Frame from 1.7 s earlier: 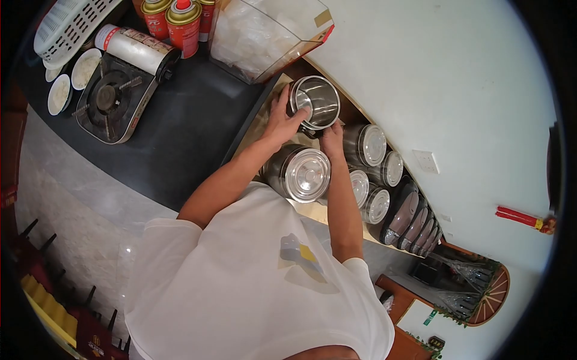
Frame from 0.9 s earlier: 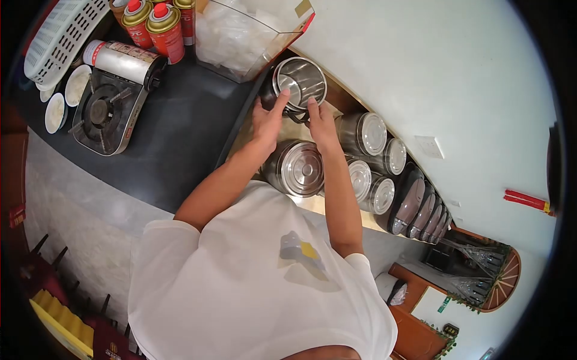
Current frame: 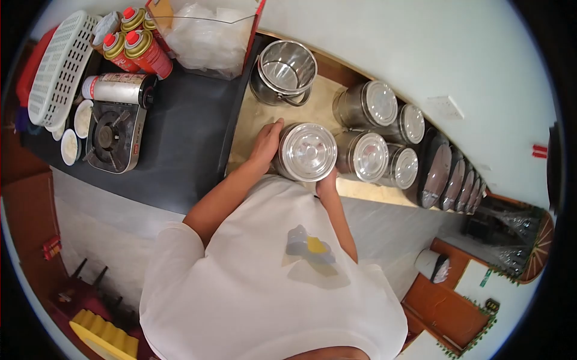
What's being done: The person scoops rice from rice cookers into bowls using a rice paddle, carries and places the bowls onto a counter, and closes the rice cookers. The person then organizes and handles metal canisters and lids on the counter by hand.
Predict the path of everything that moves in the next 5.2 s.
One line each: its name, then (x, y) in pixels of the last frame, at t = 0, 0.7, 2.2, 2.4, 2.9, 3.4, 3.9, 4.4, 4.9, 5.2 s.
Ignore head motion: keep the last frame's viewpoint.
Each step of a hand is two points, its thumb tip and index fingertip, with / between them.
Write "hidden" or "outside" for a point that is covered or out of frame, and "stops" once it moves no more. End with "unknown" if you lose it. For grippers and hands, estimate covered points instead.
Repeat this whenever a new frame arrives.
steel canister with handle: (304, 152) (303, 153) (296, 162) (300, 163) (314, 167) (313, 153) (297, 149) (289, 151) (290, 143) (284, 137)
left hand: (281, 120)/(282, 127) (280, 121)/(289, 128) (282, 125)/(292, 130) (282, 125)/(296, 132) (279, 145)/(290, 148) (293, 147)/(288, 114) (272, 136)/(279, 120) (268, 133)/(274, 120) (299, 144)/(292, 110) (299, 132)/(292, 100)
right hand: (328, 150)/(319, 145) (332, 151)/(313, 149) (322, 156)/(312, 163) (331, 155)/(320, 159) (358, 167)/(349, 153) (331, 166)/(329, 144) (299, 178)/(319, 143) (285, 182)/(311, 146) (285, 162)/(306, 135) (284, 155)/(303, 129)

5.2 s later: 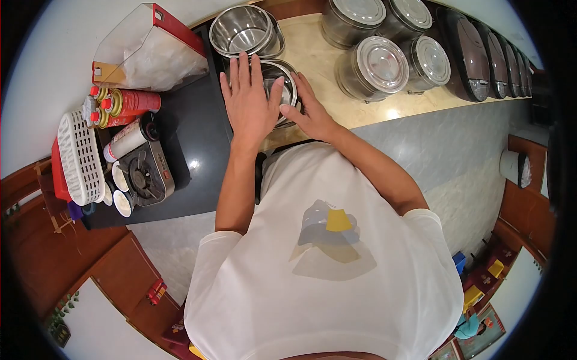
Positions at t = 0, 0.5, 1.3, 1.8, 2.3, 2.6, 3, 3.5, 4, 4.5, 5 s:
right hand: (281, 109)/(294, 75) (279, 110)/(291, 74) (352, 65)/(371, 44) unknown

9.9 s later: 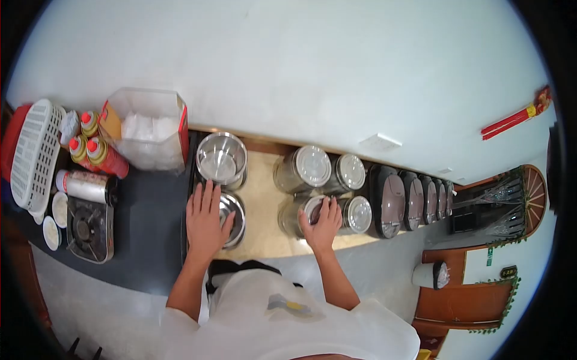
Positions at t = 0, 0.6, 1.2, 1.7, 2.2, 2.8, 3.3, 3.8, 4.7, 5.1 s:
steel canister with handle: (308, 216) (308, 216) (320, 215) (320, 216) (315, 226) (316, 227) stops
steel canister with handle: (304, 169) (304, 169) (304, 169) (304, 169) (304, 169) (307, 170) (293, 177) (272, 179) (276, 183) (291, 170)
left hand: (230, 215)/(217, 187) (232, 216)/(220, 190) (234, 214)/(223, 189) (252, 215)/(244, 202) (293, 205)/(287, 191) (330, 177)/(319, 147) (314, 189)/(306, 155) (292, 178)/(273, 162) (270, 193)/(276, 178) (291, 191)/(283, 174)
right hand: (301, 214)/(327, 199) (310, 223)/(334, 204) (321, 220)/(343, 203) (327, 214)/(345, 197) (323, 216)/(328, 201) (323, 213)/(324, 206) (331, 202)/(325, 194) (302, 172)/(297, 180) (317, 170)/(301, 174) (345, 173)/(333, 167)

